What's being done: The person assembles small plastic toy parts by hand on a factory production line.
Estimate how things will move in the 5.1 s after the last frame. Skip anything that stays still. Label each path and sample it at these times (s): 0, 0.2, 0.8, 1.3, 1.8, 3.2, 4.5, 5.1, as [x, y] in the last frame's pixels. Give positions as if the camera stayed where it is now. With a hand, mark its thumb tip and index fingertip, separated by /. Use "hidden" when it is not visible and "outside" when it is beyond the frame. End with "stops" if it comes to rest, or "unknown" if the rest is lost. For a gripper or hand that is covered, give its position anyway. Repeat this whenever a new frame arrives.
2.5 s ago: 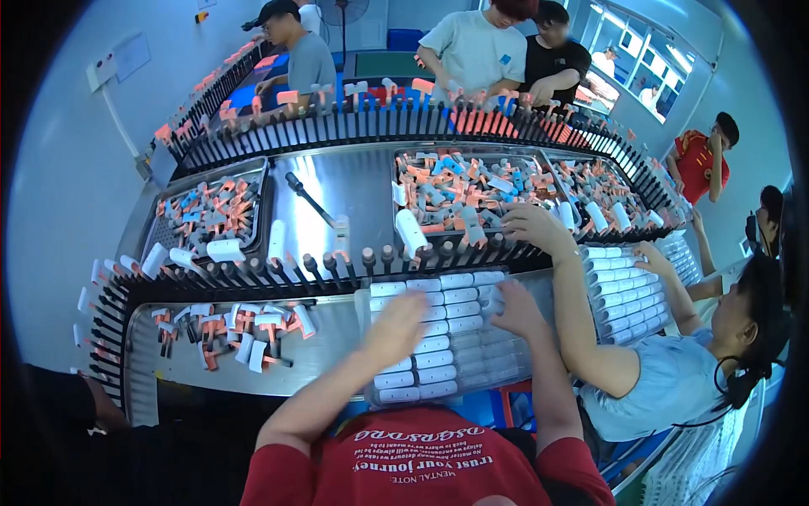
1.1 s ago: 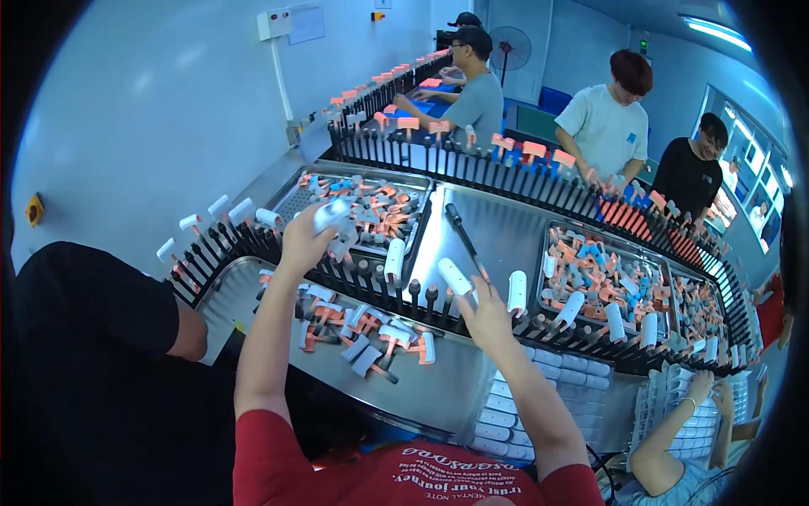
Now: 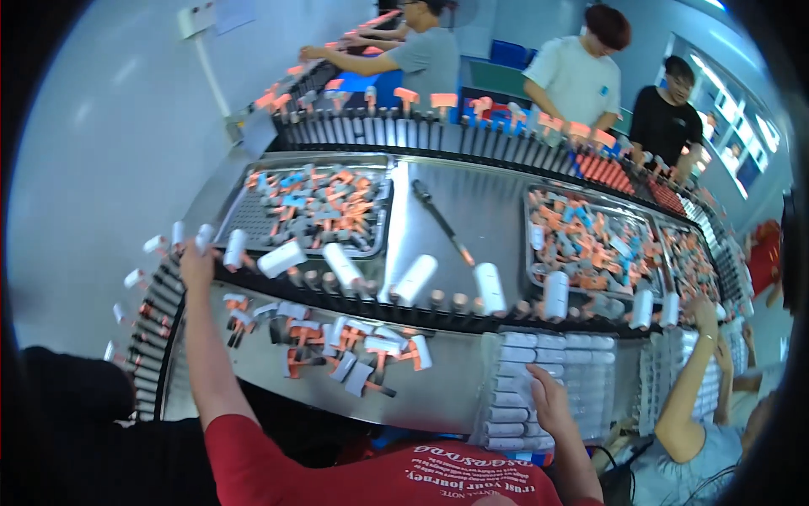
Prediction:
white plastic shell: [205, 235] [171, 246] hidden hidden hidden hidden hidden hidden
white plastic shell: [536, 390] [532, 385] [560, 392] [597, 381] [662, 342] [590, 338] hidden hidden
white plastic shell: [490, 288] [490, 288] [518, 281] [432, 261] [432, 276] hidden hidden hidden
white plastic shell: hidden hidden hidden hidden hidden [573, 337] [377, 263] [322, 249]
bunch of white plastic shells: hidden hidden hidden hidden hidden hidden [595, 372] [570, 396]
left hand: [207, 248]/[196, 241] [178, 244]/[166, 242] [500, 281]/[474, 263] [432, 264]/[406, 252] [452, 339]/[436, 313] [567, 356]/[572, 343] [413, 267]/[377, 256] [327, 258]/[309, 246]
right hand: [535, 385]/[531, 368] [537, 384]/[535, 368] [560, 402]/[565, 381] [597, 391]/[602, 372] [660, 346]/[668, 335] [595, 351]/[595, 331] [585, 384]/[593, 371] [563, 405]/[576, 389]

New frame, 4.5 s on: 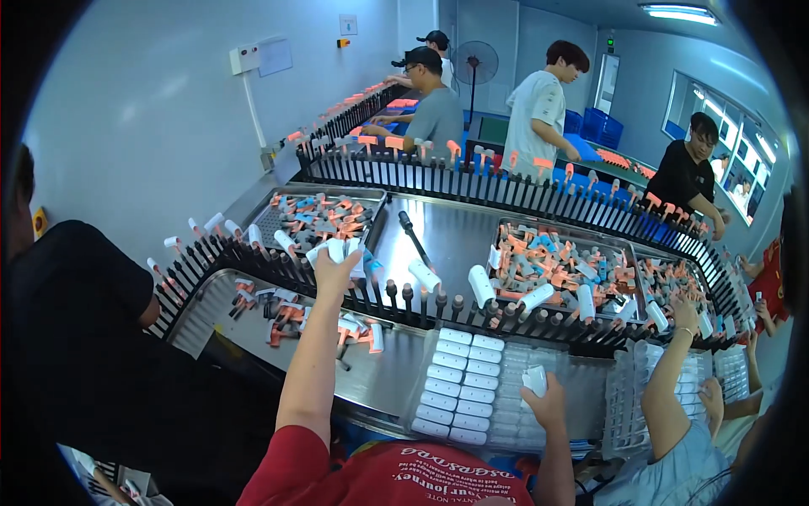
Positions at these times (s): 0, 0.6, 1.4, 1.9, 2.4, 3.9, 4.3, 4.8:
white plastic shell: [335, 250] [306, 244] [460, 363] [469, 380] [468, 380] [452, 360] [569, 329] [640, 309]
bunch of white plastic shells: [535, 379] [511, 404] [625, 347] [624, 292] [587, 298] [460, 436] [508, 416] [520, 419]
left hand: [358, 254]/[338, 248] [308, 250]/[297, 239] [471, 370]/[463, 358] [477, 390]/[470, 380] [477, 389]/[470, 376] [463, 366]/[457, 354] [569, 343]/[569, 322] [619, 329]/[627, 326]
right hand: [522, 389]/[535, 379] [502, 411]/[518, 398] [612, 351]/[626, 347] [629, 307]/[632, 294] [582, 309]/[591, 295] [471, 444]/[469, 430] [497, 428]/[511, 414] [509, 429]/[522, 416]

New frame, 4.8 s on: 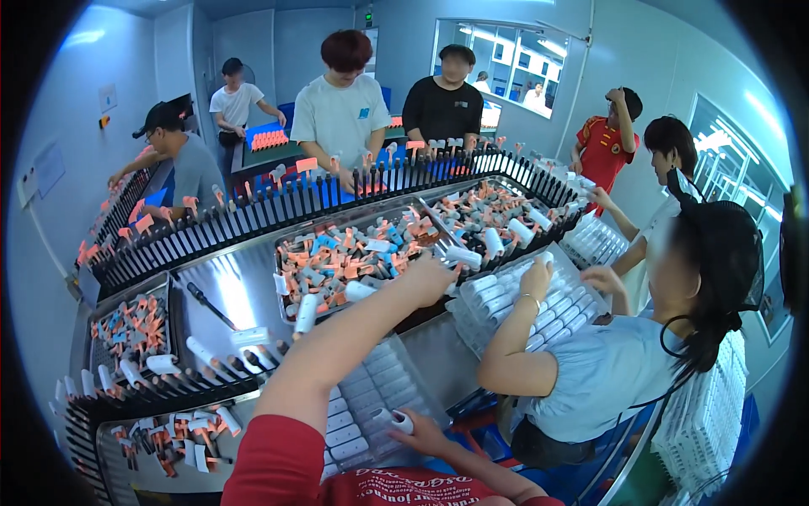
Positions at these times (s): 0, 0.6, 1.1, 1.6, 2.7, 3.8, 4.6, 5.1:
white plastic shell: [445, 259] [362, 290] [286, 315] hidden hidden hidden hidden hidden
bunch of white plastic shells: [393, 420] [386, 421] [389, 412] [369, 421] [369, 419] [414, 395] [413, 417] [414, 428]
white plastic shell: hidden hidden hidden hidden [325, 465] [383, 405] [354, 404] [354, 404]
left hand: [434, 288]/[442, 280] [363, 305]/[349, 292] [326, 389]/[312, 353] [326, 478]/[312, 449] [331, 474]/[319, 450] [386, 423]/[382, 389] [298, 291]/[302, 284] [316, 283]/[326, 272]
right hand: [389, 435]/[394, 415] [384, 435]/[388, 414] [386, 424]/[391, 408] [368, 433]/[376, 414] [365, 431]/[369, 413] [406, 405]/[411, 396] [401, 427]/[410, 415] [403, 437]/[412, 420]

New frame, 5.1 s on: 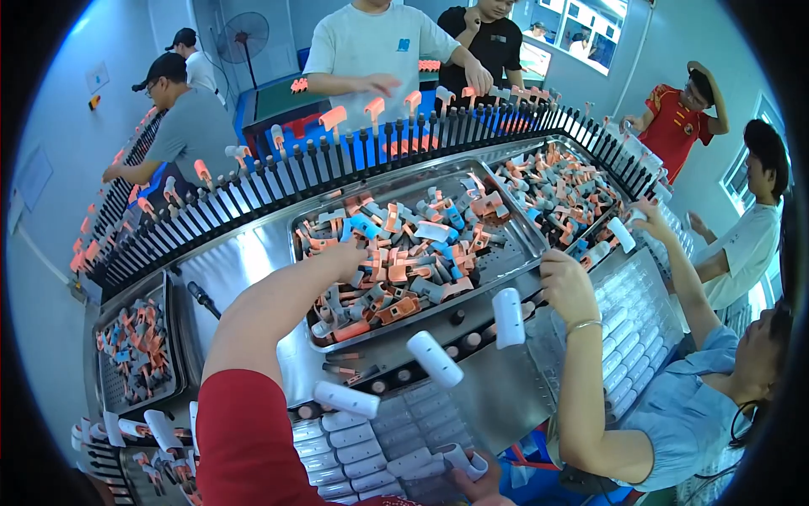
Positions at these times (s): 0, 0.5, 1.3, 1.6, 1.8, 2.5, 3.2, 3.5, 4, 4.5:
orange T-shaped fixture: hidden hidden [293, 491] [288, 472] [290, 463] [295, 453] [293, 451] [264, 457] [302, 451] [299, 453]
grey-headed T-shaped fixture: hidden hidden outside [260, 484] hidden hidden hidden hidden [325, 478] [325, 478]
bunch of white plastic shells: [463, 462] [458, 457] [450, 433] [436, 358] [368, 338] [247, 400] [557, 328] [540, 282] [452, 319] hidden
left hand: [346, 278]/[359, 261] [356, 255]/[346, 241] outside/[279, 491] [302, 493]/[281, 482] [308, 482]/[282, 472] [293, 469]/[290, 460] [293, 463]/[286, 455] [271, 468]/[265, 465] [309, 461]/[304, 463] [301, 459]/[295, 460]
right hand: [449, 472]/[460, 452] [448, 469]/[461, 453] [448, 441]/[452, 423] [426, 375]/[437, 350] [358, 365]/[383, 330] [262, 420]/[253, 389] [560, 315]/[547, 315] [531, 266]/[539, 276] [458, 336]/[473, 304] [453, 417]/[461, 401]

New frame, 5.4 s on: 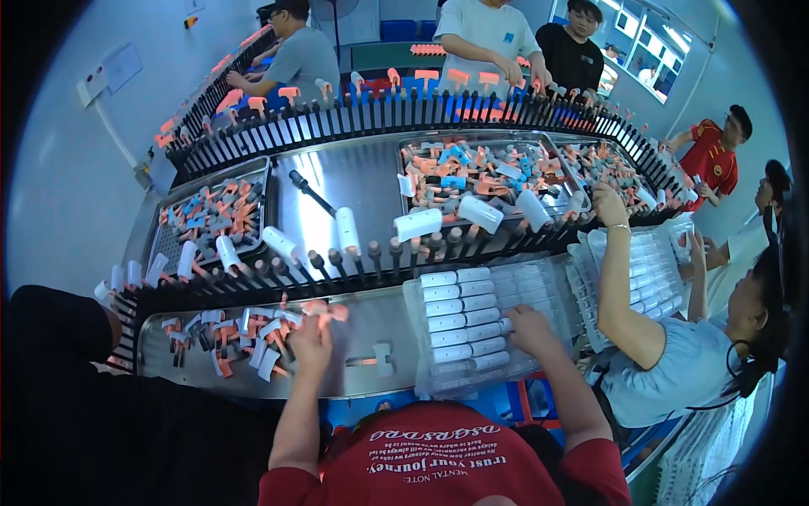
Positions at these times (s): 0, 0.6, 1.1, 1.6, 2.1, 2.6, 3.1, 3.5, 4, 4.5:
orange T-shaped fixture: [325, 311] [397, 364] [376, 353] [369, 354] [358, 347] [358, 314] stops
white plastic shell: [503, 326] [533, 280] [465, 205] [379, 229] [481, 250] [488, 308] [497, 308] [507, 309] [475, 302] [471, 314]
white plastic shell: hidden hidden hidden hidden hidden hidden hidden hidden [200, 270] [175, 271]
left hand: [327, 320]/[324, 317] [390, 373]/[383, 363] [374, 364]/[371, 360] [366, 364]/[363, 360] [362, 355]/[358, 350] [355, 327]/[350, 321] [292, 346]/[281, 351] [273, 334]/[270, 335] [216, 270]/[215, 268] [189, 275]/[186, 279]
right hand: [513, 333]/[511, 317] [522, 288]/[533, 275] [472, 216]/[464, 193] [382, 241]/[387, 221] [462, 258]/[471, 243] [478, 310]/[483, 306] [485, 312]/[488, 305] [493, 309]/[497, 301] [464, 305]/[469, 300] [459, 318]/[468, 312]

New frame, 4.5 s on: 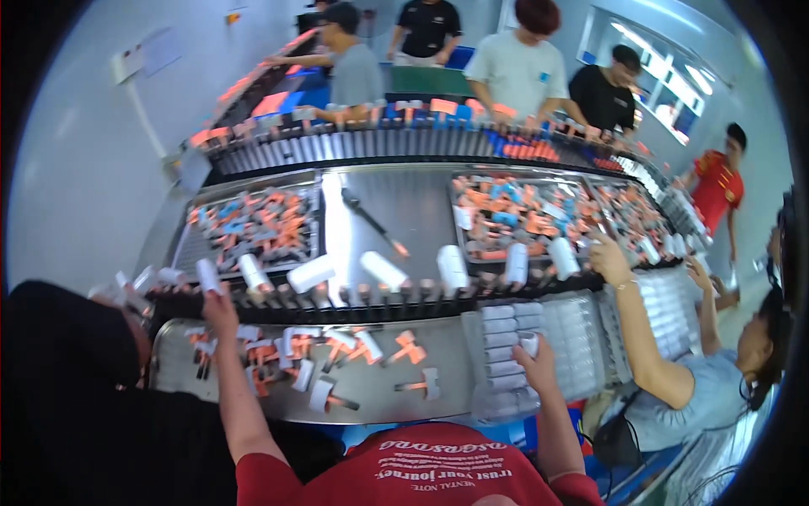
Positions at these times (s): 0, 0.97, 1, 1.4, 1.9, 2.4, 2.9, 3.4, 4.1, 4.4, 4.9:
grey-headed T-shaped fixture: [429, 385] [429, 385] [429, 385] [429, 385] [429, 385] [443, 359] [508, 363] [514, 372] [417, 373] [325, 378] [352, 399]
white plastic shell: [528, 345] [568, 252] [563, 250] [495, 248] [507, 256] hidden hidden hidden hidden hidden hidden
white plastic shell: hidden hidden hidden hidden hidden [529, 373] [545, 342] [532, 359] [488, 392] [445, 355] [408, 339]
left hand: [225, 284]/[220, 287] [444, 401]/[439, 383] [444, 404]/[439, 383] [422, 397]/[412, 374] [421, 386]/[420, 379] [438, 372]/[435, 369] [498, 376]/[497, 367] [512, 382]/[512, 385] [418, 381]/[422, 382] [334, 386]/[328, 393] [349, 405]/[343, 402]
right hand: [516, 349]/[522, 344] [560, 250]/[565, 257] [554, 249]/[560, 255] [489, 255]/[503, 245] [520, 333]/[518, 312] [540, 384]/[534, 363] [550, 352]/[547, 323] [536, 373]/[526, 342] [492, 389]/[485, 373] [450, 369]/[447, 349] [414, 352]/[419, 337]

